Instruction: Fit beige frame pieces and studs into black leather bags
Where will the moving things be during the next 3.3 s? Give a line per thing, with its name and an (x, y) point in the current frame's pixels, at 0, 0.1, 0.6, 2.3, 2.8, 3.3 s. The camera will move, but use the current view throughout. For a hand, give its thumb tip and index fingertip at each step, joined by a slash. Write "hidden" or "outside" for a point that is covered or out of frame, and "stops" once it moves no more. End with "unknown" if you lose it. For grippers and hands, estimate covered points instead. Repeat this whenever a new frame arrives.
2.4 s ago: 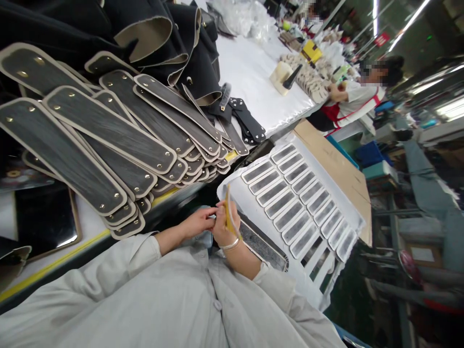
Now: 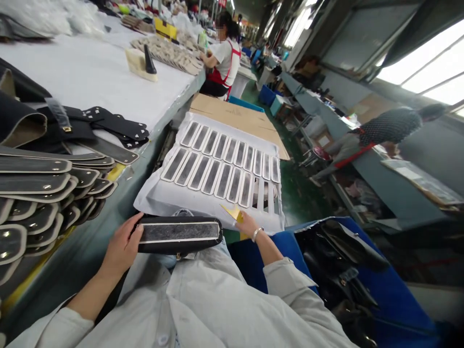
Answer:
yellow plastic scraper: (235, 214) (226, 213) (210, 197) (245, 226) (232, 208) (253, 208)
black leather bag with beige frame: (179, 235) (183, 234) (172, 236) (174, 230) (170, 227) (175, 230)
left hand: (143, 227)/(145, 215) (163, 234)/(159, 212) (211, 244)/(210, 217) (212, 237)/(213, 217) (211, 235)/(213, 217) (214, 238)/(212, 216)
right hand: (235, 223)/(235, 213) (228, 222)/(229, 209) (215, 204)/(215, 197) (235, 221)/(233, 223) (224, 211)/(224, 215) (247, 203)/(242, 207)

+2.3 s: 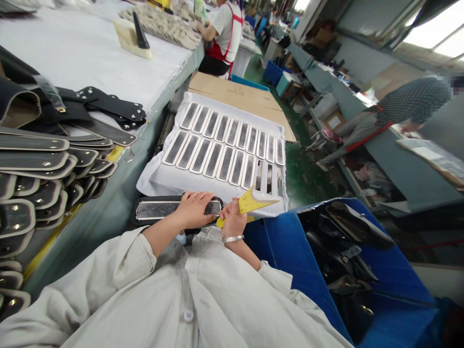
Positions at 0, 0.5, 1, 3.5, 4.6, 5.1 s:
yellow plastic scraper: (247, 204) (234, 187) (254, 186) (219, 189) stops
black studded leather base panel: (25, 143) (25, 143) (25, 143) outside (196, 241) (201, 221)
right hand: (237, 197)/(234, 201) (226, 189)/(225, 194) (249, 178)/(244, 184) unknown

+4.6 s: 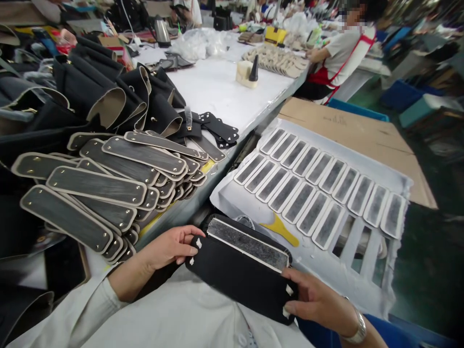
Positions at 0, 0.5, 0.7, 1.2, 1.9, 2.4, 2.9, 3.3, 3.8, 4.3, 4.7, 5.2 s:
black studded leather base panel: (241, 278) (247, 253) (245, 246) (244, 241) (240, 239) (236, 237) (235, 240) (232, 237) (211, 233) (213, 238) (212, 242) (212, 246)
left hand: (199, 254)/(203, 239) (205, 240)/(205, 244) (207, 227)/(207, 231) (209, 223)/(202, 231) (209, 223)/(202, 231) (206, 222)/(204, 221) (209, 224)/(207, 228) (207, 228)/(204, 223) (200, 234)/(195, 216) (200, 238)/(199, 217) (197, 239)/(199, 223) (199, 239)/(197, 226)
right hand: (287, 308)/(278, 294) (287, 269)/(288, 273) (284, 259)/(286, 268) (284, 255)/(290, 268) (281, 253)/(288, 266) (277, 257)/(278, 260) (273, 262)/(275, 265) (267, 260)/(268, 260) (245, 259)/(247, 257) (245, 265)/(248, 260) (246, 267)/(248, 263) (242, 274)/(247, 266)

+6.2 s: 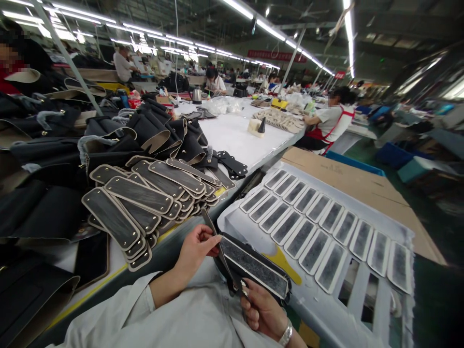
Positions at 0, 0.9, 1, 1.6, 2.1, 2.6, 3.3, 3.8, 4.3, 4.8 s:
black studded leather base panel: (221, 251) (228, 254) (228, 254) (225, 260) (230, 266) (229, 268) (228, 267) (235, 262) stops
left hand: (221, 235)/(212, 235) (211, 233)/(212, 236) (210, 232)/(211, 237) (211, 236)/(212, 240) (218, 237)/(214, 235) (215, 229)/(214, 235) (213, 221)/(209, 237) (229, 247)/(224, 246) (222, 229)/(222, 247) (225, 240)/(224, 252)
right hand: (243, 285)/(243, 288) (239, 292)/(238, 279) (238, 292)/(237, 279) (239, 278)/(233, 270) (231, 256)/(228, 243) (231, 259)/(228, 244) (231, 259)/(228, 242) (237, 252)/(234, 246) stops

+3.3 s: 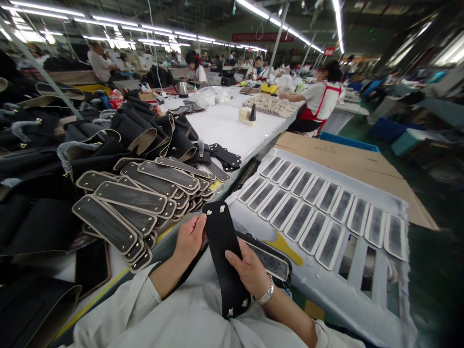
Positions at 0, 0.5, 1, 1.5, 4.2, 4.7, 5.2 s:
black studded leather base panel: (226, 258) (231, 254) (231, 256) (231, 255) (247, 144) stops
black studded leather base panel: hidden hidden hidden hidden hidden (180, 151) (221, 190)
left hand: (206, 215)/(204, 231) (225, 239)/(220, 238) (217, 221)/(218, 240) (220, 232)/(221, 244) (173, 178)/(174, 178) (167, 147)/(164, 146) (192, 167)/(193, 166)
right hand: (227, 250)/(223, 234) (234, 243)/(231, 237) stops

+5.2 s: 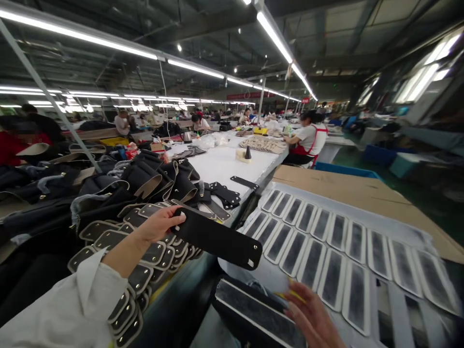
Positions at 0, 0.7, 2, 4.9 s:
black studded leather base panel: (216, 238) (256, 286) (255, 309) (254, 309)
left hand: (187, 217)/(189, 215) (217, 260)/(221, 255) (219, 279)/(211, 288) unknown
right hand: (296, 302)/(295, 286) (291, 327)/(288, 333) (297, 333)/outside (303, 344)/outside

